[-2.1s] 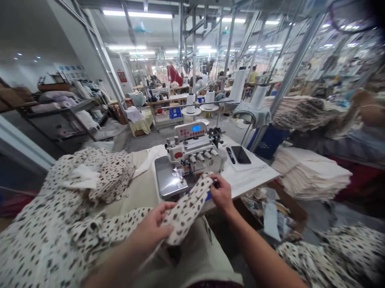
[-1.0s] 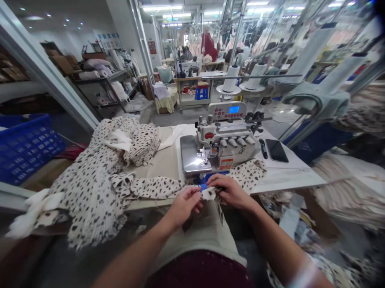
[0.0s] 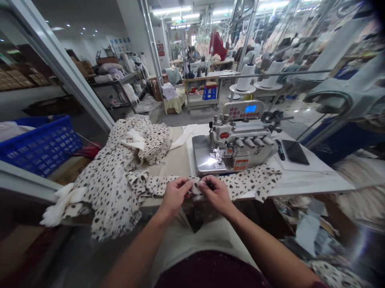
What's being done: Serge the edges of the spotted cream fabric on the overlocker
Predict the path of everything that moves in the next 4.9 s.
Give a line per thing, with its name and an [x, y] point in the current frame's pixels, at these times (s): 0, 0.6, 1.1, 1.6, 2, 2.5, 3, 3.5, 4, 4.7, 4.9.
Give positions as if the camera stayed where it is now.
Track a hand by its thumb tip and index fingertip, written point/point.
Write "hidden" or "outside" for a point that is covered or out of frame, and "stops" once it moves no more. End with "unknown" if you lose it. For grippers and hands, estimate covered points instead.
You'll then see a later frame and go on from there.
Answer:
spotted cream fabric strip: [247, 182] [247, 181] [235, 184] [239, 190] [244, 191] [244, 192] [243, 192] [243, 192] [246, 191] [251, 190] [252, 191]
spotted cream fabric strip: [158, 186] [157, 185] [171, 179] [170, 183] [185, 186] [185, 187] [184, 186] [186, 186] [193, 184] [184, 175] [183, 175]
black thread snips: [209, 185] [207, 184] [218, 189] [211, 174] [220, 170] [219, 172] [215, 173] [215, 176] [221, 176] [229, 174] [229, 173]
right hand: [201, 183]/[202, 187] [199, 180]/[200, 184] [220, 190]/[213, 183] [203, 174]/[203, 171] [210, 170]/[212, 170] [204, 173]/[210, 174] [205, 173]/[209, 177] [206, 174]/[207, 177] [212, 172]/[212, 178] [222, 168]/[219, 174] [223, 167]/[220, 176]

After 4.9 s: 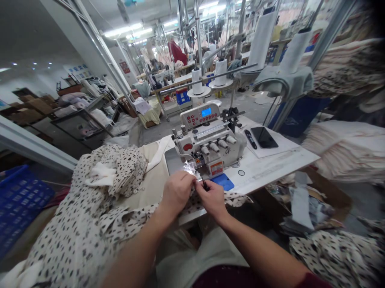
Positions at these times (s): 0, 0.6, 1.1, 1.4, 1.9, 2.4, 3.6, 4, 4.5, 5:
spotted cream fabric strip: [230, 199] [208, 197] [204, 200] [205, 201] [207, 200] [209, 198] [197, 198] [204, 217] [197, 208] [177, 188]
spotted cream fabric strip: [144, 216] [148, 215] [145, 216] [143, 218] [145, 217] [145, 215] [138, 227] [143, 230] [149, 238] [150, 233]
black thread snips: [205, 186] [207, 174] hidden hidden hidden hidden [215, 193] [225, 188] [230, 189] [246, 212]
left hand: [193, 181]/[195, 182] [196, 190]/[201, 185] [195, 190]/[199, 185] [195, 190]/[198, 185] [200, 189]/[197, 178] [200, 192]/[194, 177] [202, 199]/[200, 189] [210, 202]/[210, 195] [193, 205]/[185, 202] [149, 165]/[141, 160]
right hand: [197, 182]/[198, 191] [209, 174]/[209, 186] [204, 178]/[213, 185] [204, 178]/[211, 184] [201, 174]/[209, 178] [217, 181]/[222, 188] [204, 189]/[203, 187] [210, 186]/[210, 187] [216, 188]/[220, 194] [231, 210]/[236, 220]

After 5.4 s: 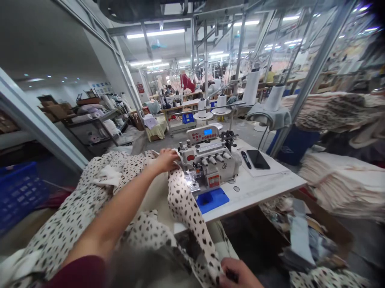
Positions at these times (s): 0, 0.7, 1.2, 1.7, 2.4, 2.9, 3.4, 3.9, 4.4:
spotted cream fabric strip: [185, 204] [182, 210] [187, 213] [191, 220] [195, 214] [193, 209] [187, 184] [185, 181] [184, 179]
spotted cream fabric strip: [147, 231] [163, 246] [164, 251] [169, 250] [174, 246] [177, 245] [184, 241] [185, 241] [188, 238]
black thread snips: [231, 276] [198, 206] [198, 200] [200, 205] [208, 196] stops
left hand: [178, 165]/[176, 160] [183, 192]/[186, 189] [183, 196]/[186, 187] [189, 202]/[196, 194] [194, 198]/[197, 188] [197, 202]/[200, 194] stops
right hand: [218, 277]/[226, 281] [188, 209]/[188, 209] [187, 207]/[187, 204] [190, 207]/[190, 206] [198, 196]/[196, 200] stops

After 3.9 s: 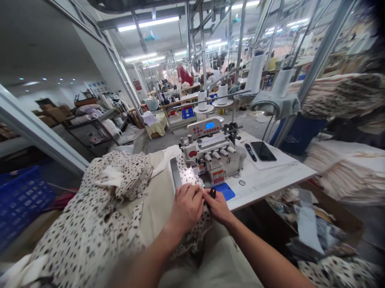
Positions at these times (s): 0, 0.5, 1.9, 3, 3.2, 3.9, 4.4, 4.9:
spotted cream fabric strip: [188, 178] [187, 176] [181, 164] [187, 173] [184, 171] [178, 168] [180, 173] [178, 172]
spotted cream fabric strip: [191, 240] [195, 236] [189, 241] [182, 244] [182, 245] [181, 244] [187, 246] [186, 241]
left hand: [203, 199]/[204, 191] [203, 199]/[204, 192] [196, 191]/[200, 186] [196, 192]/[200, 190] [195, 191]/[197, 190] [196, 193]/[196, 193] [197, 191]/[199, 190] [195, 190]/[198, 189]
right hand: [203, 192]/[200, 196] [202, 192]/[199, 196] [198, 199]/[198, 200] [195, 197]/[199, 200] [195, 197]/[198, 200] [195, 196]/[198, 199] [197, 194]/[198, 196] [195, 199]/[198, 200]

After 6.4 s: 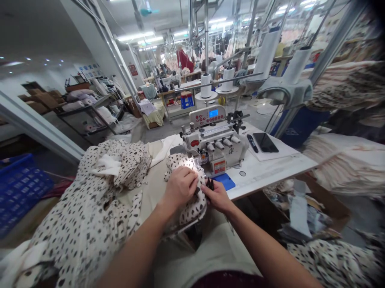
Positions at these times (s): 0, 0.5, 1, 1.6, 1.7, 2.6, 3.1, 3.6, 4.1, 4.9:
spotted cream fabric strip: [194, 210] [199, 208] [192, 210] [201, 211] [205, 213] [200, 200] [202, 204] [201, 201] [193, 172] [189, 166]
left hand: [197, 180]/[199, 179] [201, 183]/[204, 179] [200, 188]/[203, 183] [178, 253]/[185, 250] [197, 257]/[202, 252] [201, 189]/[204, 183] [203, 189]/[205, 183] [203, 189]/[206, 182] [203, 188]/[206, 182] [200, 186]/[203, 179]

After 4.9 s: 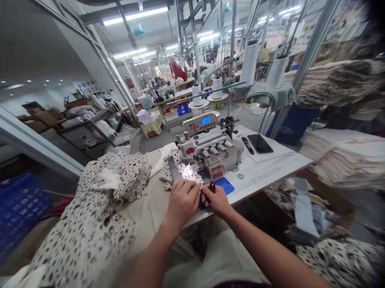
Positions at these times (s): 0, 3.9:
spotted cream fabric strip: [167, 172] outside
left hand: [199, 192]/[201, 186] outside/[363, 234]

